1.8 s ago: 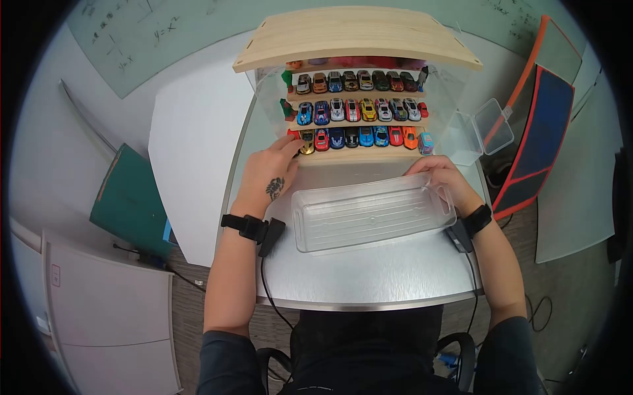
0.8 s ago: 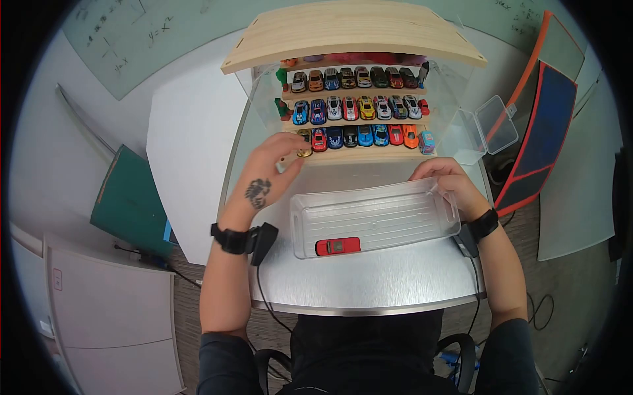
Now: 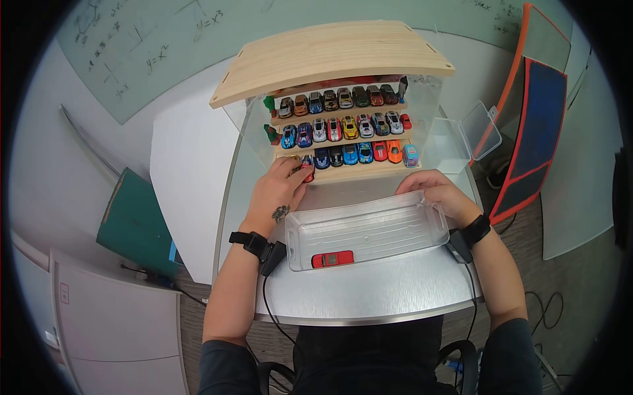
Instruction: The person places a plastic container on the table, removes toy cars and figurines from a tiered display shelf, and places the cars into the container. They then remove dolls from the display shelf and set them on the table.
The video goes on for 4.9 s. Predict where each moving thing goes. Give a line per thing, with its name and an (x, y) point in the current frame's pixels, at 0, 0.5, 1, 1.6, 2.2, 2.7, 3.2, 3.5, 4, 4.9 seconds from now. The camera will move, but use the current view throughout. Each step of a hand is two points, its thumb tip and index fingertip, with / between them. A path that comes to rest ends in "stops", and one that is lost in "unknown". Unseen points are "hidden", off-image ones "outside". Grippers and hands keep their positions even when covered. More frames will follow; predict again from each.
gold toy car: (296, 164) (301, 180) (411, 212) stops
red and blue toy car: (308, 168) (298, 167) (382, 246) (382, 246) (382, 246) (382, 246) (382, 246) (382, 246) hidden hidden
blue and white toy race car: (289, 136) (289, 136) (289, 136) (289, 136) (290, 138) (357, 239) (345, 245) stops
dark blue striped toy car: (305, 134) (305, 134) (305, 134) (305, 134) (304, 139) (340, 253) (364, 253) (364, 253) hidden hidden
white toy race car: (319, 130) (319, 130) (319, 130) (319, 130) (319, 130) (319, 130) (315, 162) (312, 186) (342, 233) (342, 233)
red and white toy car: (334, 129) (334, 129) (334, 129) (334, 129) (334, 129) (334, 129) (333, 129) (337, 189) (363, 249) (363, 249)
left hand: (302, 185)/(309, 169) (272, 174)/(287, 157) (299, 204)/(316, 194) (324, 178)/(341, 164) (292, 157)/(305, 140) (323, 249)/(348, 238) (329, 144)/(336, 127) (321, 187)/(341, 170) (300, 122)/(304, 98) (348, 149)/(353, 126)

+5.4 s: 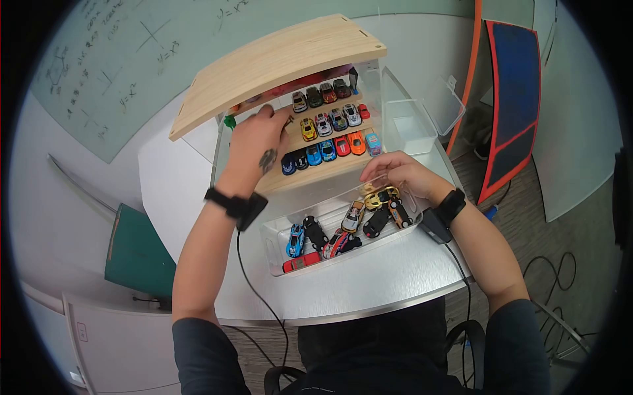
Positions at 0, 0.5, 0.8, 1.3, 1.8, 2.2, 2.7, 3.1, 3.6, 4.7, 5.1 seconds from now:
camouflage toy car: (287, 120) (322, 248) (322, 248) (322, 248) (322, 248) hidden hidden hidden hidden hidden hidden
small green toy tree: (229, 121) (229, 121) (229, 121) (270, 123) (326, 129) (382, 139) (403, 134) (421, 129) (421, 129) hidden hidden
left hand: (281, 131)/(284, 116) (255, 151)/(251, 135) (242, 145)/(242, 137) (244, 128)/(239, 117) (243, 123)/(237, 113) (377, 143)/(375, 129) (410, 124)/(415, 121) (330, 136)/(332, 124) (246, 116)/(247, 117) (278, 177)/(288, 179) (270, 184)/(279, 187)
right hand: (392, 182)/(366, 178) (387, 186)/(361, 185) (385, 185)/(362, 185) (384, 186)/(360, 186) (383, 186)/(361, 186) (382, 185)/(361, 186) (380, 182)/(360, 177) (383, 186)/(361, 185) (379, 187)/(361, 186) (408, 124)/(406, 116) (377, 151)/(369, 147)

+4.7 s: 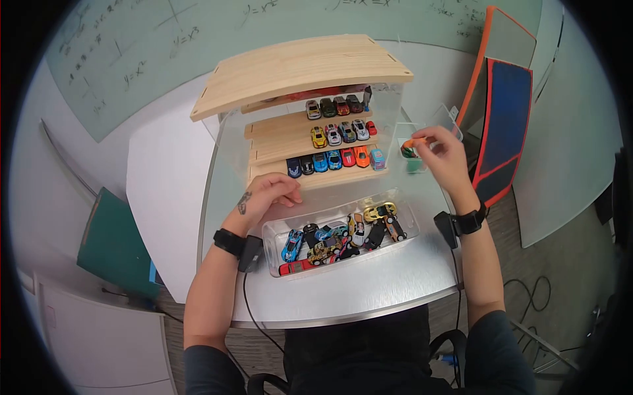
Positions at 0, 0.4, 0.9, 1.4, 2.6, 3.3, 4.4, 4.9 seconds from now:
light blue and pink toy: (378, 159) (378, 159) (372, 161) (409, 145) hidden (400, 161) stops
tiny red toy car: (372, 127) (372, 127) (372, 127) (372, 127) (398, 148) hidden hidden hidden
slim dark figurine: (367, 98) (367, 98) (367, 98) (367, 98) (367, 98) (367, 98) hidden (399, 155)
right hand: (416, 144)/(415, 137) (388, 164)/(381, 159) (376, 160)/(365, 152) (420, 153)/(419, 145) (406, 151)/(401, 145) (420, 153)/(415, 152) (365, 103)/(357, 97) (416, 163)/(416, 157)

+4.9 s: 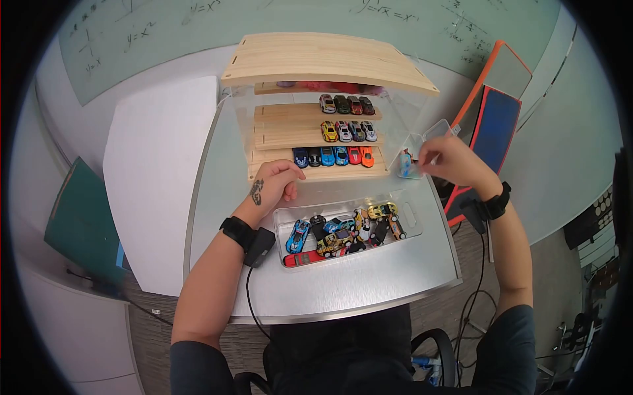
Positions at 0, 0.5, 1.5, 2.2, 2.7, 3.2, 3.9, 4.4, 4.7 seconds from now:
black toy car: (315, 156) (315, 156) (315, 156) (315, 156) (315, 156) (315, 156) (315, 156) (311, 158) (305, 169)
purple and pink doll: hidden (285, 85) hidden (439, 147) (412, 141) stops
left hand: (296, 173)/(301, 178) (296, 173)/(302, 178) (297, 174)/(303, 179) (297, 172)/(302, 178) (296, 172)/(302, 178) (289, 169)/(298, 175) (290, 167)/(296, 159) (306, 173)/(318, 157) (308, 178)/(319, 160)
right hand: (426, 169)/(426, 164) (352, 148)/(344, 139) (269, 101)/(276, 89) (443, 155)/(443, 143) (414, 159)/(407, 150) (385, 175)/(377, 169) (399, 201)/(372, 184) (406, 194)/(373, 171) (405, 188)/(372, 167)

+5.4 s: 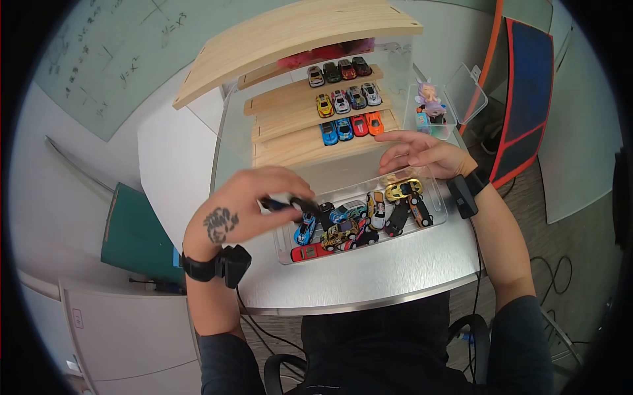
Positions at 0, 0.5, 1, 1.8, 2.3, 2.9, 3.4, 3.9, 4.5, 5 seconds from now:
navy toy car: (278, 203) (314, 224) stops
black toy car: (303, 205) (328, 218) (328, 218) (328, 218) (328, 218) hidden hidden hidden hidden hidden
sky blue toy car: (329, 133) (329, 133) (335, 124) (319, 162) (326, 159) hidden hidden hidden hidden hidden
blue patterned toy car: (344, 129) (344, 129) (347, 124) hidden hidden (417, 193) stops
red toy sports car: (360, 125) (360, 125) (360, 125) (360, 125) (360, 125) (360, 125) hidden hidden (389, 217) (381, 222)
orange toy car: (375, 123) (375, 123) (375, 123) (375, 123) (375, 123) (375, 123) (377, 115) (382, 148) (386, 202) (385, 200)
left hand: (297, 210)/(311, 191) (318, 129)/(334, 119) (329, 141)/(348, 132) (313, 171)/(326, 145) (341, 179)/(334, 160) (348, 135)/(358, 127) (368, 134)/(385, 130) (346, 154)/(363, 141) (390, 220)/(394, 197) (330, 120)/(339, 93)
right hand: (410, 162)/(377, 140) (408, 163)/(376, 140) (406, 165)/(376, 141) (407, 163)/(376, 142) (405, 163)/(376, 142) (403, 159)/(378, 149) (403, 158)/(386, 155) (404, 161)/(383, 155) (403, 160)/(380, 150) (403, 157)/(380, 149)

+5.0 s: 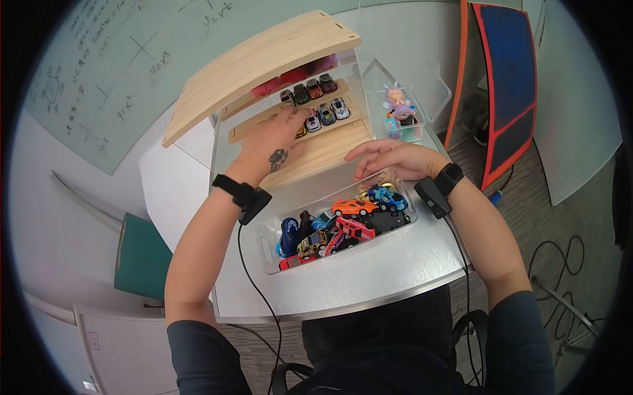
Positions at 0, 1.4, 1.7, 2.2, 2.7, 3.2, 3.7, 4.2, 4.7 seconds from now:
yellow toy car: (300, 129) (276, 242) stops
white and pink toy car: (313, 120) (295, 246) stops
gray and blue toy car: (326, 114) (326, 114) (319, 129) (303, 167) (338, 241) (338, 241) hidden hidden hidden
silver toy race car: (340, 109) (340, 109) (343, 107) (325, 157) (327, 214) stops
white and yellow toy car: (287, 99) (287, 99) (287, 99) (287, 99) (287, 99) (320, 145) (365, 211) stops
green toy car: (301, 94) (301, 94) (301, 94) (301, 94) (301, 94) (302, 109) (384, 215) (381, 222) (381, 222)
dark red toy car: (315, 88) (315, 88) (315, 88) (315, 88) (315, 88) (315, 88) (315, 88) (301, 120) (278, 176)
dark gray toy car: (327, 83) (327, 83) (327, 83) (327, 83) (327, 83) (327, 83) (327, 83) (326, 81) (292, 161)
left hand: (300, 139)/(305, 114) (301, 152)/(311, 133) (336, 122)/(346, 104) (313, 177)/(326, 148) (284, 140)/(290, 113) (297, 119)/(303, 101) (364, 226)/(381, 205) (325, 104)/(331, 82) (290, 177)/(292, 154)

